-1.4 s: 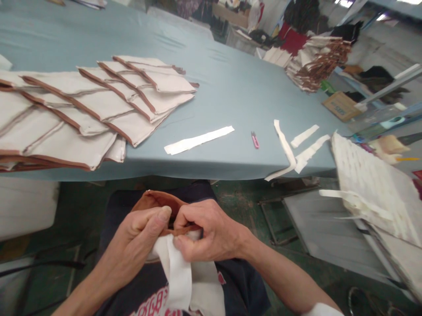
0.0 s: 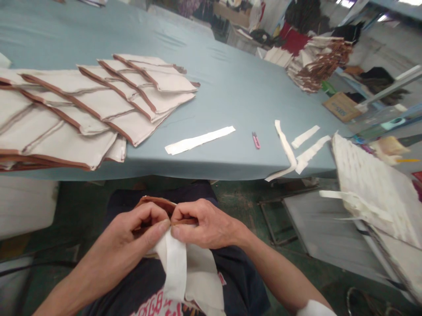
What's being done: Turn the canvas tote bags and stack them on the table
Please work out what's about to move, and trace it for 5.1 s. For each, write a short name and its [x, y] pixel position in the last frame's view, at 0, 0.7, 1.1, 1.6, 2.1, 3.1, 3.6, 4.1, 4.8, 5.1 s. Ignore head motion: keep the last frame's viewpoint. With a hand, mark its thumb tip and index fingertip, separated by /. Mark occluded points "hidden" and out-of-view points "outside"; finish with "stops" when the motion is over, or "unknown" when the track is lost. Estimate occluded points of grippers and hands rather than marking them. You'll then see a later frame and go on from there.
left hand: [170, 221]/[161, 240] [169, 219]/[154, 237] [171, 217]/[154, 236] [169, 219]/[154, 241] [169, 222]/[154, 246] [173, 221]/[157, 240] [175, 221]/[163, 239] [177, 222]/[165, 237] [178, 222]/[167, 236] [178, 222]/[169, 235]
right hand: [171, 234]/[180, 233] [165, 226]/[176, 232] [167, 224]/[178, 230] [166, 231]/[179, 233] [167, 241]/[181, 238] [169, 232]/[181, 233] [166, 227]/[180, 232] stops

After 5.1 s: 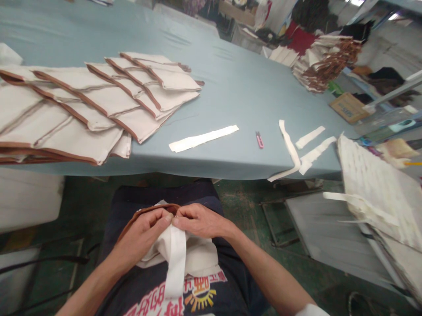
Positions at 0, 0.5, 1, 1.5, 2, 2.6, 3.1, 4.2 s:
cream canvas tote bag with brown trim: [187, 245] [188, 246] [188, 246] [188, 246] [188, 246] [171, 245] [168, 250] [167, 249]
white fabric strip: [177, 261] [177, 262] [177, 263] [178, 263] [178, 263] [179, 267] [184, 275] [182, 269]
left hand: [181, 218]/[171, 230] [182, 218]/[173, 230] [179, 216]/[172, 229] [178, 216]/[170, 231] [178, 215]/[171, 230] [181, 224]/[165, 240] [177, 231]/[153, 257] [175, 229]/[170, 248]
right hand: [169, 223]/[184, 228] [169, 223]/[185, 228] [169, 223]/[184, 229] [170, 224]/[185, 229] [171, 224]/[186, 229] [169, 233]/[187, 233] [165, 258]/[180, 244] [168, 246]/[184, 237]

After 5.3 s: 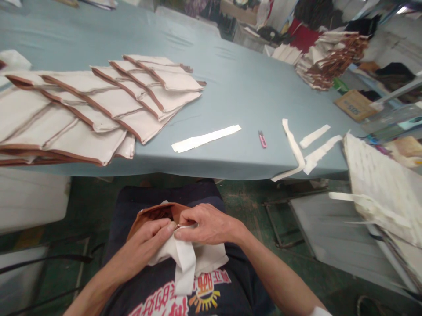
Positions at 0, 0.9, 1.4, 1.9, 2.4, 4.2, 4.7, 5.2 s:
cream canvas tote bag with brown trim: [171, 245] [172, 243] [172, 243] [172, 243] [170, 245] [192, 147] outside outside
white fabric strip: [186, 263] [186, 262] [186, 262] [185, 261] [186, 262] [218, 127] hidden hidden
left hand: [179, 224]/[172, 244] [180, 224]/[172, 242] [182, 224]/[173, 242] [182, 224]/[173, 242] [180, 223]/[171, 244] [178, 72]/[180, 90] outside [68, 74]/[79, 90]

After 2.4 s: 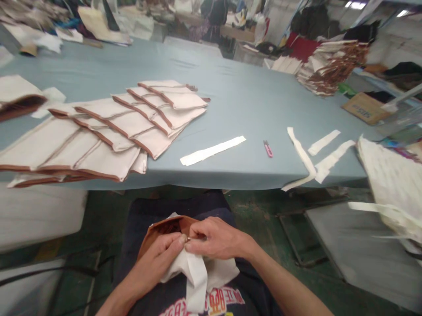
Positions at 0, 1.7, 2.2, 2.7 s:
cream canvas tote bag with brown trim: [181, 259] [200, 164] outside outside
white fabric strip: [196, 278] [223, 144] hidden hidden
left hand: [190, 237]/[181, 258] [186, 100]/[188, 113] outside [97, 108]/[105, 118]

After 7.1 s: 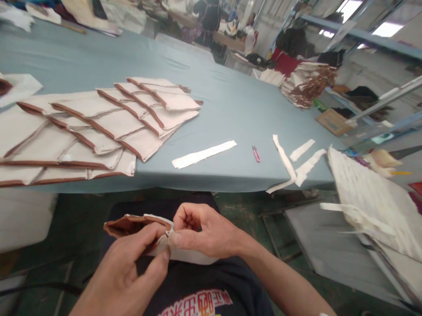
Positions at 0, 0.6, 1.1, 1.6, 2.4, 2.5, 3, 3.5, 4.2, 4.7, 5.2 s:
cream canvas tote bag with brown trim: [165, 239] [167, 237] [162, 237] [157, 239] [167, 247] [168, 241] [169, 240] [171, 237] [174, 232] [174, 223] [174, 223]
white fabric strip: [204, 154] [204, 154] [204, 154] [204, 154] [204, 154] [204, 154] [204, 154] [205, 152] [207, 152] [205, 151] [216, 148]
left hand: [169, 240]/[168, 256] [173, 231]/[168, 248] [168, 234]/[165, 255] [160, 230]/[149, 257] [157, 228]/[162, 249] [157, 223]/[162, 243] [165, 229]/[161, 246] [165, 222]/[163, 243] [170, 187]/[168, 187] [186, 173]/[182, 164] [184, 175]/[181, 164]
right hand: [152, 256]/[177, 236] [167, 235]/[178, 236] [165, 239]/[173, 241] [159, 244]/[166, 246] [160, 263]/[174, 248] [165, 265]/[181, 252] [182, 251]/[187, 246] [178, 165]/[181, 163] [185, 159]/[187, 167] [210, 144]/[210, 151] [250, 118]/[245, 121]

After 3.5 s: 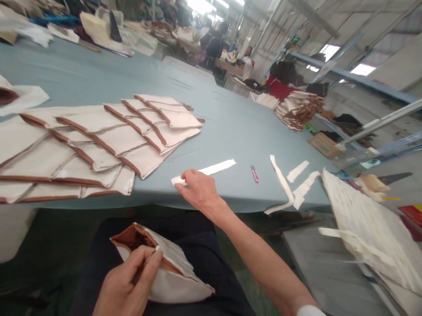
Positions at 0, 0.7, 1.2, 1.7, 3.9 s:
cream canvas tote bag with brown trim: [165, 268] [168, 261] [169, 251] stops
white fabric strip: [206, 171] [207, 171] [206, 170] [217, 166] [168, 242]
left hand: [161, 252]/[156, 277] [169, 209]/[166, 208] [185, 192]/[181, 181] [183, 193]/[180, 181] [155, 228]/[162, 225]
right hand: [177, 184]/[181, 181] [186, 177]/[186, 186] [211, 163]/[210, 170] [250, 139]/[245, 141] [229, 214]/[207, 223]

